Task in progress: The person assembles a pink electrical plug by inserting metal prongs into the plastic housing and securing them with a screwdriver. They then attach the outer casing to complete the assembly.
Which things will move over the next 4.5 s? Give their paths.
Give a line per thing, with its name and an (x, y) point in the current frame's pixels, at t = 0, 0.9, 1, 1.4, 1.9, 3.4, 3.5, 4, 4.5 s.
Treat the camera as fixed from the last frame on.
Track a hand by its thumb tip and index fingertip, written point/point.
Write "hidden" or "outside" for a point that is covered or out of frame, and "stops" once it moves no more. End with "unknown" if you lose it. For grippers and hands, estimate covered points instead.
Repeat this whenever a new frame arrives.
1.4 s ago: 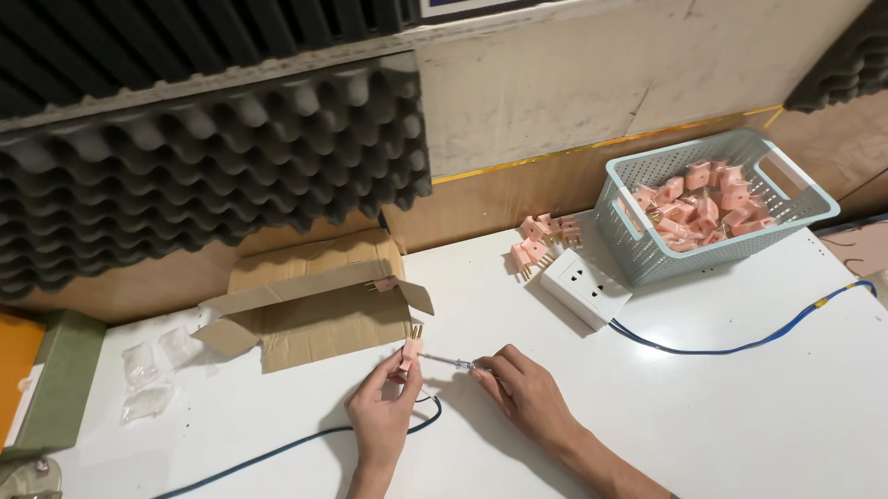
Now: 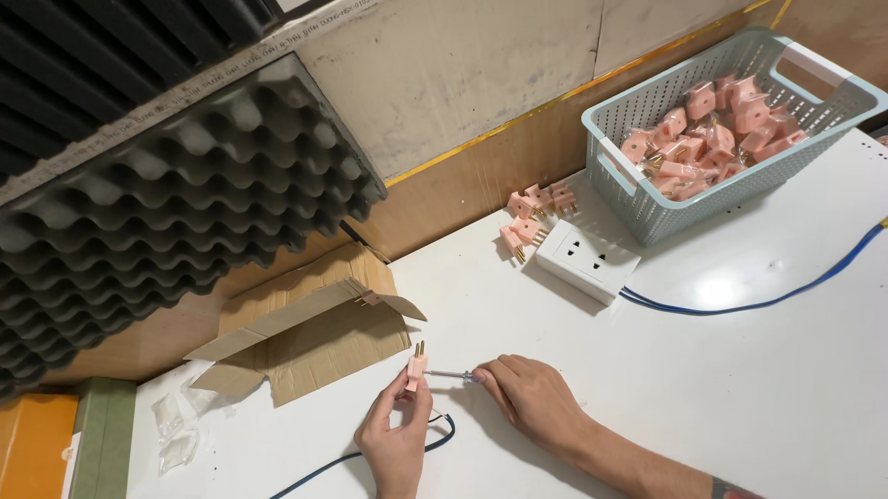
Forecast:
right hand: (480, 376)/(485, 379) (485, 382)/(494, 376) (483, 379)/(488, 371) (481, 391)/(491, 378) stops

